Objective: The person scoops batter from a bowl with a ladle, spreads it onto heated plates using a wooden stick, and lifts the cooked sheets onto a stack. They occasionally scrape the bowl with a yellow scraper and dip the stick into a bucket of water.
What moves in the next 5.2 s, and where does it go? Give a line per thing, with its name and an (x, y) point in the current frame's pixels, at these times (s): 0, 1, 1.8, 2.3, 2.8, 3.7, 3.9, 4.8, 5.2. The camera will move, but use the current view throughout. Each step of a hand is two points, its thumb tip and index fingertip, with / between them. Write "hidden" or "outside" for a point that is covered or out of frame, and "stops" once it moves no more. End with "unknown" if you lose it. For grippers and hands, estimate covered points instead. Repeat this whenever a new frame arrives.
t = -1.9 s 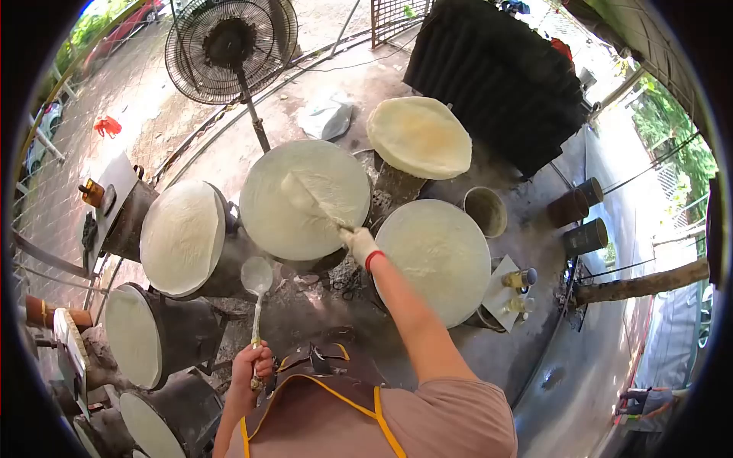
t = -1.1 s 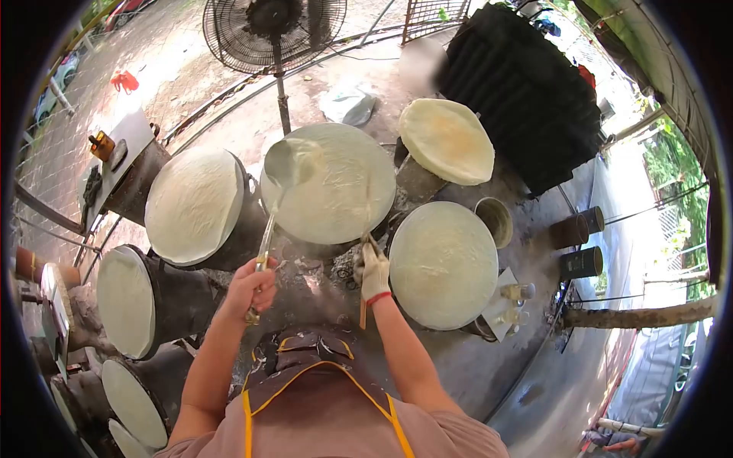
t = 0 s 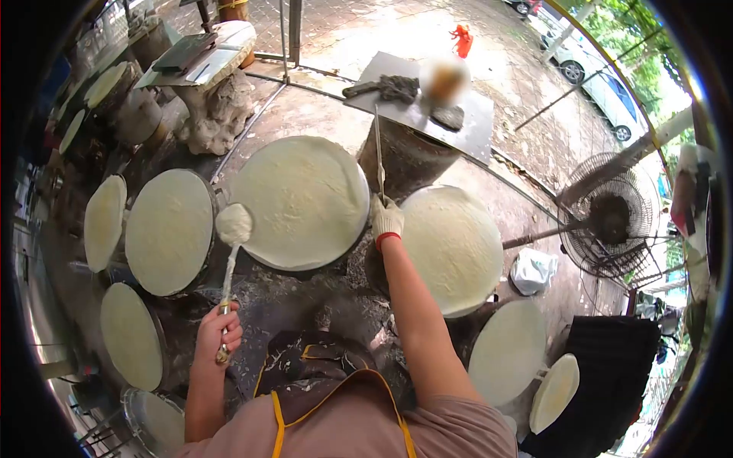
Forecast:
long metal ladle: (230, 269) (261, 228) (365, 275) (470, 349) (483, 365) (179, 371) (174, 373) (176, 443) outside
wooden spreading stick: (380, 177) (506, 262) (549, 322) (616, 388) (556, 378) (354, 246) (362, 242) (238, 345) (169, 419)
thin round cooked sheet: (300, 203) (440, 238) (491, 270) (615, 373) (555, 392) stops
thin round cooked sheet: (449, 246) (449, 246) (471, 273) (617, 381) hidden hidden hidden hidden hidden
left hand: (232, 313)/(234, 307) (245, 263)/(254, 259) (344, 308)/(349, 305) (451, 369)/(456, 368) (464, 392)/(468, 388) (192, 408)/(193, 401) (186, 408)/(188, 402) outside/(199, 454) outside
right hand: (374, 196)/(380, 197) (478, 273)/(477, 276) (531, 315)/(531, 310) (611, 405)/(612, 403) (551, 396)/(550, 397) (332, 250)/(339, 251) (340, 245)/(348, 244) (253, 359)/(246, 345) (178, 425)/(176, 419)

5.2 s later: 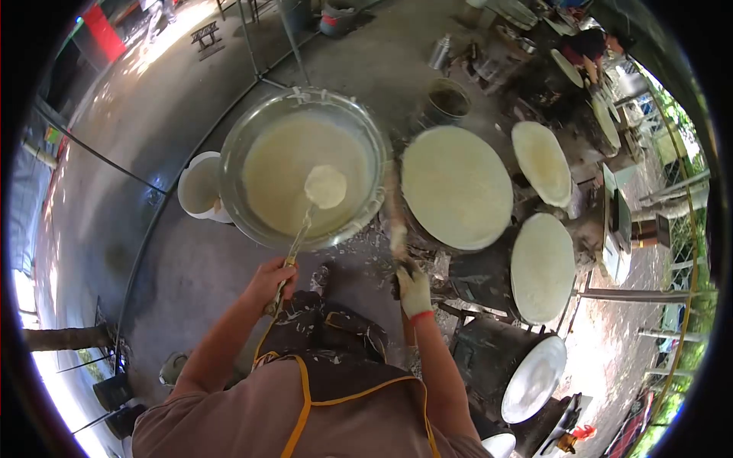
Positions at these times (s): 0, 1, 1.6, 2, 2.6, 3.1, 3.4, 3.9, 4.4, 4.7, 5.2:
long metal ladle: (305, 227) (273, 65) (298, 168) (542, 414) outside outside outside outside outside outside (529, 449)
wooden spreading stick: (400, 250) (295, 86) (378, 211) (509, 423) outside outside outside outside outside outside outside
left hand: (293, 268)/(296, 269) (269, 101)/(268, 98) (299, 199)/(282, 203) (472, 448)/(472, 441) outside outside outside (508, 456)/outside (525, 442)/(525, 452) (529, 436)/(528, 446) (520, 442)/(525, 440)
right hand: (399, 271)/(399, 261) (303, 97)/(297, 101) (379, 220)/(379, 212) (491, 439)/(498, 426) outside outside outside outside outside outside outside

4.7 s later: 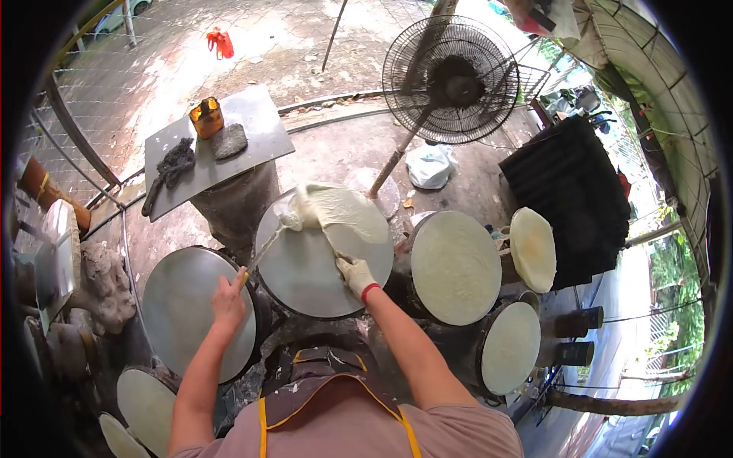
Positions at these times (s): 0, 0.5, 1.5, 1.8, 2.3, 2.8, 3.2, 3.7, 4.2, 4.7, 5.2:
long metal ladle: (269, 244) (244, 261) (302, 329) (311, 333) (300, 342) (208, 396) (213, 415) (288, 411) (353, 389) (326, 370) (322, 365)
wooden spreading stick: (334, 250) (346, 249) (340, 272) (346, 269) (380, 293) (306, 340) (312, 335) (370, 324) (380, 314) (382, 277) (394, 280)
left hand: (234, 295)/(243, 269) (251, 320)/(243, 305) (326, 384)/(314, 373) (335, 387)/(322, 376) (313, 395)/(302, 384) (245, 439)/(243, 432) (249, 457)/(245, 447) (321, 450)/(317, 442) (382, 430)/(375, 420) (347, 419)/(342, 409) (335, 403)/(334, 396)
right hand: (339, 262)/(336, 257) (361, 258)/(357, 256) (362, 268)/(357, 272) (366, 266)/(361, 268) (385, 305)/(380, 300) (299, 355)/(303, 351) (309, 346)/(310, 346) (377, 344)/(373, 341) (395, 327)/(391, 321) (385, 289)/(385, 279) (390, 290)/(387, 281)

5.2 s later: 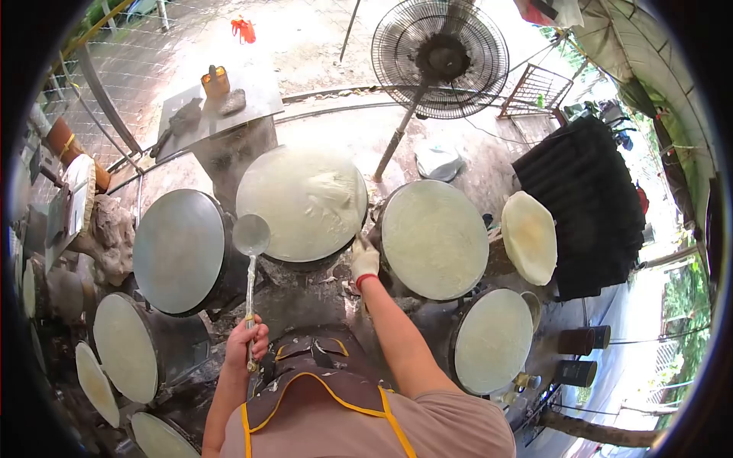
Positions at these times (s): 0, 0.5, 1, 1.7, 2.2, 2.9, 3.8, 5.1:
long metal ladle: (251, 281) (280, 292) (283, 249) (250, 267) (173, 237) (141, 233) (123, 266) (121, 360)
wooden spreading stick: (359, 232) (331, 215) (325, 268) (334, 248) (237, 246) (178, 241) (156, 250) (161, 253)
left hand: (255, 326)/(257, 320) (282, 324)/(285, 324) (298, 280)/(294, 280) (256, 303)/(258, 299) (185, 275)/(181, 270) (143, 276)/(137, 258) (123, 315)/(118, 294) (151, 374)/(144, 368)
right hand: (352, 241)/(352, 234) (344, 226)/(339, 224) (332, 273)/(329, 272) (336, 261)/(333, 252) (241, 270)/(244, 259) (181, 253)/(186, 248) (162, 254)/(168, 254) (171, 243)/(177, 247)

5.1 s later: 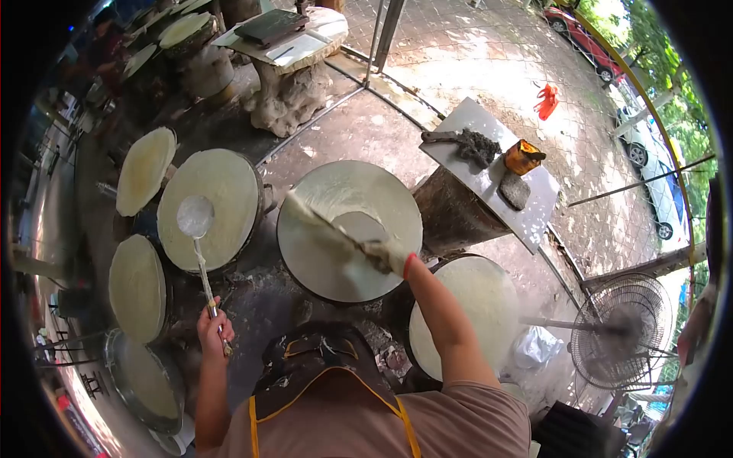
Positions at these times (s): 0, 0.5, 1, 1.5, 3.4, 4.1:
long metal ladle: (202, 263) (210, 283) (219, 307) (184, 300) hidden (230, 330)
wooden spreading stick: (349, 240) (346, 259) (380, 277) (340, 313) (353, 349) (371, 297)
left hand: (222, 315)/(218, 297) (229, 334)/(227, 317) (236, 353)/(235, 336) (189, 346)/(193, 332) unknown
right hand: (369, 251)/(367, 256) (371, 262)/(372, 270) (391, 277)/(387, 275) (326, 333)/(326, 326) (365, 366)/(367, 359) (370, 305)/(376, 296)

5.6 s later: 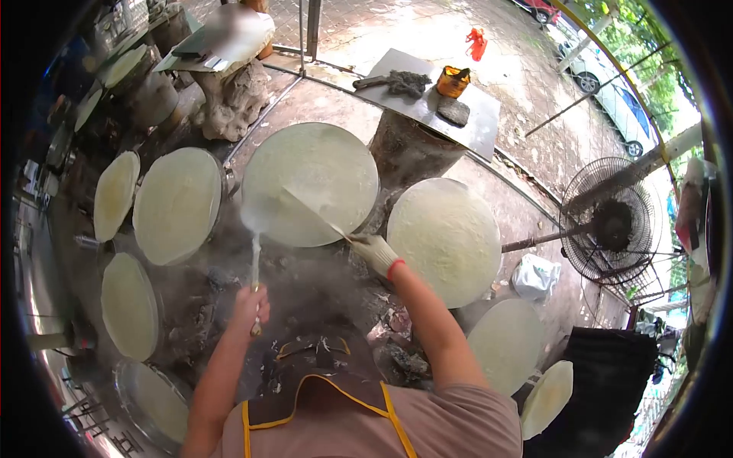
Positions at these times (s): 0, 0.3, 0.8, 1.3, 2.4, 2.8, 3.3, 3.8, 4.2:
long metal ladle: (255, 258) (273, 242) (205, 292) (116, 366) (107, 358) (102, 327) (105, 365) (109, 381) (115, 389)
wooden spreading stick: (338, 231) (314, 255) (292, 269) (150, 267) (166, 174) (210, 177) (77, 195) (45, 189) (103, 223)
thin round cooked sheet: (129, 307) (129, 307) (129, 307) (129, 307) (145, 212) (168, 208) (89, 226) (75, 209) (92, 207)
thin round cooked sheet: (176, 205) (176, 205) (176, 205) (176, 205) (176, 205) (181, 221) (117, 226) (91, 208) hidden
left hand: (265, 290)/(264, 292) (286, 274)/(284, 274) (213, 329)/(220, 323) (131, 385)/(131, 380) (115, 372)/(115, 364) (110, 347)/(112, 340) (115, 378)/(115, 371) (118, 387)/(118, 383) (122, 394)/(123, 390)
right hand: (354, 240)/(351, 236) (323, 271)/(319, 265) (295, 283)/(294, 273) (151, 279)/(160, 276) (161, 195)/(165, 196) (198, 185)/(215, 181) (82, 216)/(88, 206) (55, 194)/(57, 184) (107, 215)/(108, 211)

